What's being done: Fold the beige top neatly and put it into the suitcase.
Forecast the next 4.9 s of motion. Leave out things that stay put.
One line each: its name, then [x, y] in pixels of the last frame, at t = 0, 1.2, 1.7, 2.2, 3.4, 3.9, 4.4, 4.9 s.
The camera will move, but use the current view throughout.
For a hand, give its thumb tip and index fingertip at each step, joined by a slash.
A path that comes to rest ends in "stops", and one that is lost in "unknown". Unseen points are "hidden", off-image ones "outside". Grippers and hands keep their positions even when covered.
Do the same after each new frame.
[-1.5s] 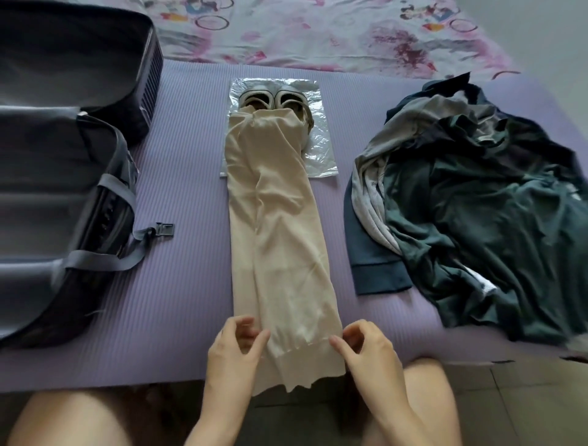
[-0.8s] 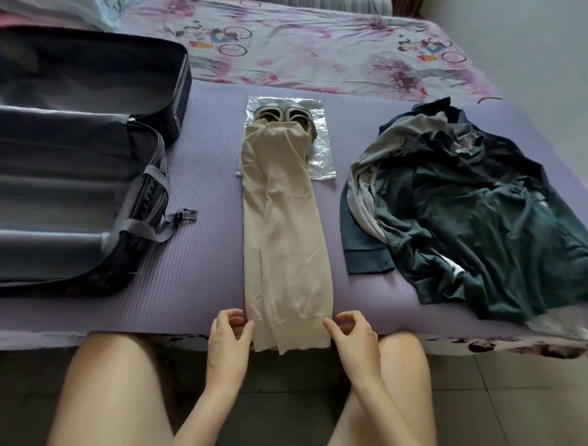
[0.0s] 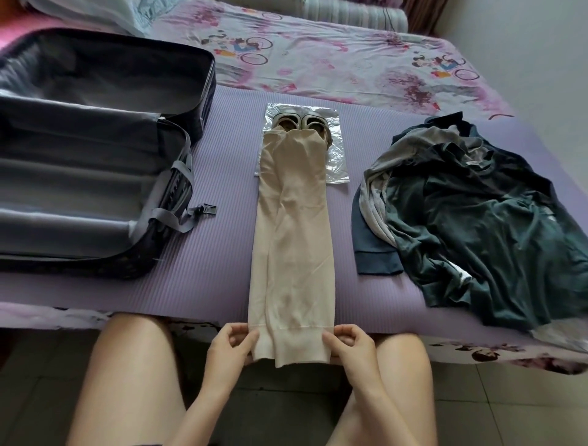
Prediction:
beige top: [294, 246] [291, 206] [286, 240] [286, 221] [286, 234] [288, 233] [292, 187] [294, 194]
left hand: [257, 331]/[253, 325] [257, 261]/[249, 255] [259, 322]/[259, 286] [253, 273]/[253, 263] [254, 271]/[244, 254] [255, 276]/[260, 267] [272, 163]/[264, 164] [268, 185]/[253, 186]
right hand: [324, 333]/[329, 332] [329, 266]/[331, 265] [307, 324]/[316, 284] [327, 280]/[324, 271] [316, 279]/[328, 263] [315, 284]/[310, 264] [326, 166]/[328, 180] [319, 196]/[336, 196]

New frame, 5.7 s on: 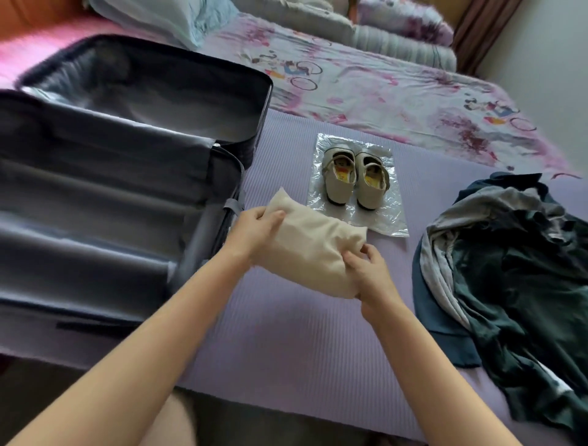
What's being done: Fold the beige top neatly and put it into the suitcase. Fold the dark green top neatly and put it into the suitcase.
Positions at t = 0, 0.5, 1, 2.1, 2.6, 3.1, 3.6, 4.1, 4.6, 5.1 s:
beige top: [308, 246] [171, 177] [101, 174] [104, 178] [69, 170] stops
dark green long-sleeved top: [533, 303] [533, 303] [533, 303] [533, 303] [533, 303] [533, 303] [582, 326] outside outside [564, 322]
left hand: [281, 209]/[282, 220] [56, 136]/[63, 143] [1, 137]/outside [20, 150]/[8, 131] [131, 143]/[139, 131] [384, 263]/[384, 256] [416, 291]/[417, 290] [448, 267]/[452, 285] [409, 256]/[409, 256] [306, 214]/[303, 212]
right hand: [343, 251]/[345, 243] [152, 168]/[163, 153] [78, 160]/[101, 142] [50, 173]/[85, 154] [169, 164]/[196, 148] [440, 276]/[444, 264] [478, 314]/[487, 308] [468, 302]/[466, 306] [496, 288]/[514, 274] [428, 247]/[419, 238]

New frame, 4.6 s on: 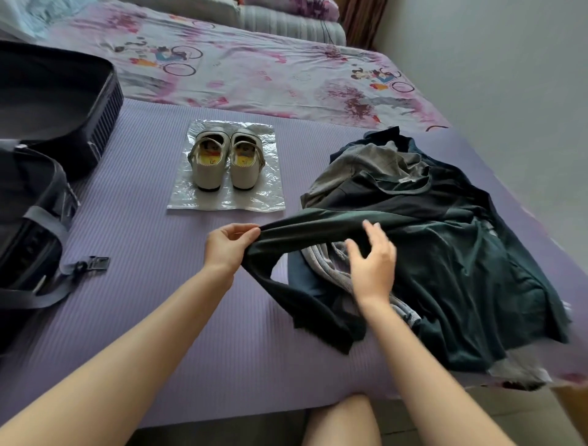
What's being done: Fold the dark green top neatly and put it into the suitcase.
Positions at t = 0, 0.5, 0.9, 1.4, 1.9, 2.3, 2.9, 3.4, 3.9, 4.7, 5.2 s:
dark green long-sleeved top: [446, 257] [394, 256] [305, 285] [290, 294] [294, 293] [289, 293] [275, 242] [260, 247] [257, 236] [198, 282] [215, 284]
left hand: [259, 229]/[259, 228] [134, 207]/[135, 205] [112, 225]/[112, 230] [196, 236]/[190, 229] [200, 248]/[194, 244] [204, 250]/[196, 246] [148, 151]/[129, 148] [175, 183]/[159, 165] [195, 318]/[196, 291] [38, 343]/[54, 324] [115, 392]/[111, 371]
right hand: [347, 242]/[364, 225] [274, 215]/[268, 209] [157, 261]/[147, 255] [301, 217]/[306, 203] [301, 215]/[308, 210] [299, 219]/[297, 212] [270, 129]/[270, 121] [259, 161]/[265, 144] [229, 345]/[244, 318] [56, 410]/[75, 416] [302, 329]/[322, 314]

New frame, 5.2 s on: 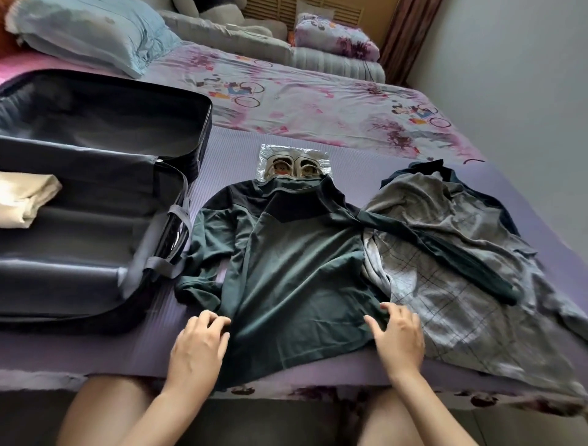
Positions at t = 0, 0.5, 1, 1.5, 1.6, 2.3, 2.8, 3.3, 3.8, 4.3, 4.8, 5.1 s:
dark green long-sleeved top: [299, 276] [314, 287] [309, 290] [305, 286] [303, 285] [303, 283] [310, 281] [311, 281] [306, 286] [305, 283] [305, 282] [307, 275]
left hand: [226, 349]/[226, 332] [220, 352]/[215, 328] [218, 342]/[203, 331] [215, 334]/[208, 333] [217, 337]/[206, 331] [238, 287]/[240, 274] [246, 261]/[244, 268] [231, 255]/[220, 252] [231, 241]/[223, 239] [234, 227]/[226, 225] [232, 205]/[208, 194] [227, 190]/[220, 190]
right hand: [367, 319]/[383, 309] [434, 340]/[430, 335] [378, 335]/[381, 317] [279, 346]/[277, 327] [290, 345]/[292, 334] [353, 286]/[352, 270] [367, 263]/[381, 262] [400, 257]/[403, 259] [366, 244]/[381, 241] [362, 230]/[372, 226] [335, 208]/[355, 201] [360, 191]/[370, 190]

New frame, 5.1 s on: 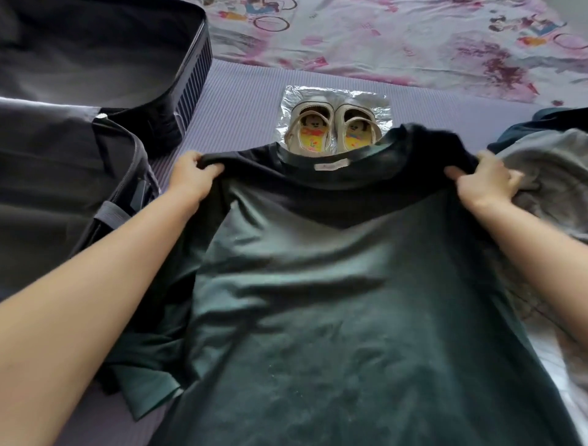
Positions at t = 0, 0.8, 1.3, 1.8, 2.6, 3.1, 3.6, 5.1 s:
dark green long-sleeved top: [345, 294] [348, 298] [340, 294] [357, 301] [352, 300] [349, 298] [349, 297] [336, 308]
left hand: [223, 164]/[213, 163] [237, 180]/[222, 173] [232, 146]/[222, 161] [213, 166]/[211, 157] [217, 152]/[229, 137] [227, 122]/[217, 144] [242, 159]/[239, 151] [250, 240]/[231, 234]
right hand: [449, 165]/[466, 162] [246, 277]/[249, 232] [342, 158]/[335, 141] [113, 371]/[156, 313] [442, 202]/[451, 196] [416, 188]/[412, 192] [423, 170]/[417, 171] [294, 226]/[292, 227]

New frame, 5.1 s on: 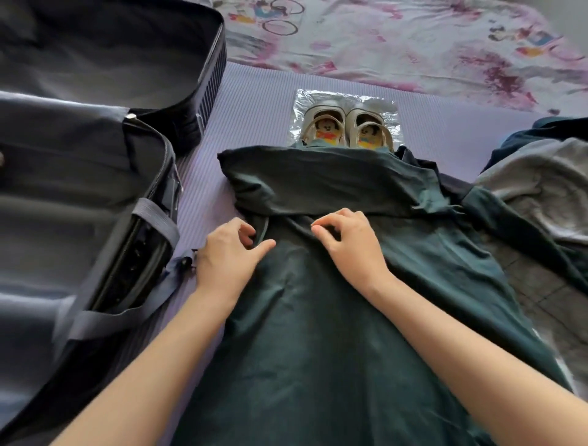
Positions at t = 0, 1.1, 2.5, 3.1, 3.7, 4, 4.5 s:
dark green long-sleeved top: [354, 303] [349, 294] [348, 325] [348, 329] [346, 340] [336, 317] [336, 317]
left hand: [272, 238]/[253, 232] [227, 238]/[217, 216] outside/[135, 439] outside outside/[143, 439] [273, 399]/[273, 354] [420, 324]/[414, 276]
right hand: [313, 225]/[311, 226] [219, 149]/[226, 136] outside outside outside [430, 438]/[445, 380] outside

